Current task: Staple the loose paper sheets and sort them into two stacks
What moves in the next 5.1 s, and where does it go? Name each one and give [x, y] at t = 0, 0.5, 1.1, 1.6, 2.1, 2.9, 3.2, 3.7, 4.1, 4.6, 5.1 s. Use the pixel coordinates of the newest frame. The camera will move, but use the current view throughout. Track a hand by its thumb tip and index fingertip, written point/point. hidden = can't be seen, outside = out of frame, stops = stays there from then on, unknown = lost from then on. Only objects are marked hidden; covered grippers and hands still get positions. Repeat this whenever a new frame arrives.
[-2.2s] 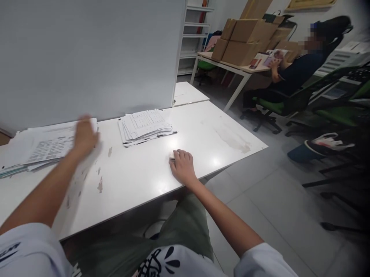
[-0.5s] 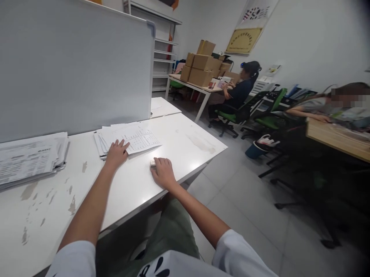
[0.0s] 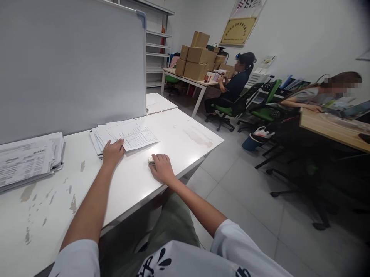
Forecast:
cream stapler: [151, 160] [151, 160] [151, 160] [151, 160] [151, 165] [157, 170] [157, 170] [157, 170] [157, 170] [153, 174] [148, 174]
printed puzzle sheets: [135, 136] [136, 135] [137, 136] [138, 137] [113, 167] [119, 220] [119, 219] [115, 218] [111, 221] [118, 216] [117, 206]
left hand: [121, 146]/[125, 139] [126, 147]/[127, 140] [127, 148]/[127, 142] [124, 146]/[126, 146] [94, 188]/[94, 188] [87, 269]/[74, 258] [90, 262]/[93, 251] [91, 259]/[107, 265] [96, 255]/[106, 253] [98, 248]/[95, 242] [95, 235]/[90, 229]
right hand: [151, 165]/[151, 157] [151, 165]/[150, 158] [151, 165]/[151, 158] [151, 165]/[151, 158] [153, 167]/[153, 160] [144, 226]/[132, 213] [134, 238]/[129, 213] [126, 229]/[124, 207] [122, 236]/[117, 217] [153, 176]/[151, 166] [158, 177]/[147, 171]

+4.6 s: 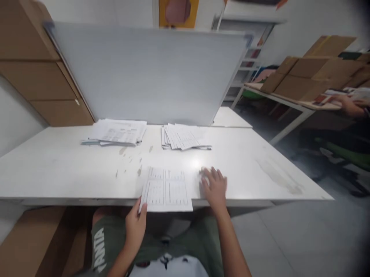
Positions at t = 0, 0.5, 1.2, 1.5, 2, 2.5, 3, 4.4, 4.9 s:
printed puzzle sheets: [166, 190] [167, 183] [168, 175] [172, 178] [172, 179] [172, 179] [177, 177] [166, 166] [145, 148]
left hand: [147, 202]/[144, 197] [147, 192]/[144, 187] [154, 188]/[150, 181] [156, 189]/[152, 182] [156, 190]/[152, 183] [156, 190]/[153, 184] [164, 185]/[160, 176] [153, 185]/[155, 197] unknown
right hand: [202, 178]/[203, 168] [207, 181]/[198, 171] [207, 180]/[199, 170] [207, 179]/[199, 170] [206, 180]/[198, 169] [203, 179]/[197, 169] [204, 175]/[198, 167] [183, 155]/[184, 149] [181, 157]/[182, 154]

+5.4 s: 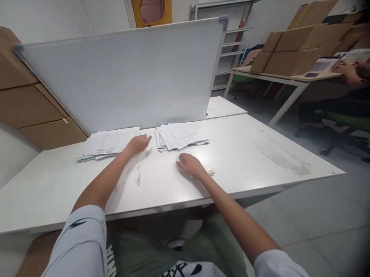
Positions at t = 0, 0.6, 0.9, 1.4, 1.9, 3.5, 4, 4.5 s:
printed puzzle sheets: [184, 134] [185, 136] [182, 144] [163, 185] [161, 200] [151, 194] [149, 192] [147, 190]
right hand: [177, 161]/[178, 159] [184, 156]/[183, 161] [188, 154]/[187, 160] [181, 148]/[180, 144] [180, 148]/[182, 147] [173, 205]/[170, 200] unknown

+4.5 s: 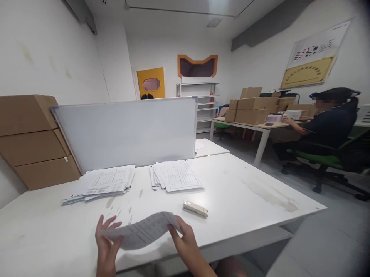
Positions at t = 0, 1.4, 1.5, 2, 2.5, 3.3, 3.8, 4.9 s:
printed puzzle sheets: [142, 230] [146, 224] [152, 220] [159, 213] [166, 216] [169, 219] [169, 227] [171, 219]
right hand: [167, 226]/[162, 221] [178, 226]/[179, 207] [190, 220]/[189, 204] [198, 215]/[191, 205] [202, 216]/[195, 195] [202, 221]/[190, 211] [206, 221]/[191, 211] [206, 232]/[193, 210]

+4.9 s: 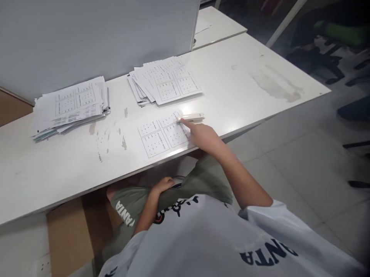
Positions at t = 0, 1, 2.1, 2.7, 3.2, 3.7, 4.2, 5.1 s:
printed puzzle sheets: [164, 135] [164, 135] [164, 135] [120, 168] [69, 103] [77, 108] stops
printed puzzle sheets: [174, 80] [174, 80] [174, 80] [174, 80] [174, 80] [174, 80] [175, 87] [141, 152]
left hand: [175, 181]/[176, 181] [172, 172]/[172, 173] [170, 169]/[169, 170] unknown
right hand: [195, 136]/[182, 121] [186, 115]/[180, 116] [181, 75]/[196, 97] [150, 159]/[131, 166] [69, 121]/[65, 118] [135, 102]/[132, 90] [164, 101]/[167, 85] [153, 163]/[152, 143]

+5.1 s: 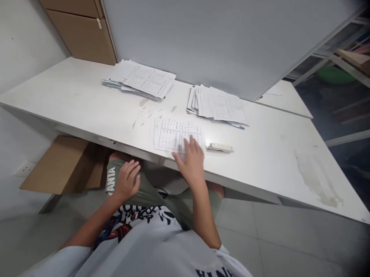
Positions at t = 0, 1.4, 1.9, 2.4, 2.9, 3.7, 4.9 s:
cream stapler: [220, 148] [220, 148] [219, 145] [218, 144] [214, 145] stops
printed puzzle sheets: [178, 135] [178, 135] [175, 145] [184, 144] [182, 145] [186, 144] [174, 133]
left hand: [138, 176]/[141, 164] [159, 148]/[160, 136] [165, 158]/[174, 146] [172, 156]/[181, 144] [171, 159]/[179, 146] [173, 185]/[175, 185] [162, 147]/[159, 139]
right hand: [173, 152]/[181, 138] [187, 158]/[186, 150] [211, 156]/[213, 145] [224, 151]/[220, 141] [223, 155]/[216, 142] [198, 114]/[213, 123] [203, 155]/[208, 143]

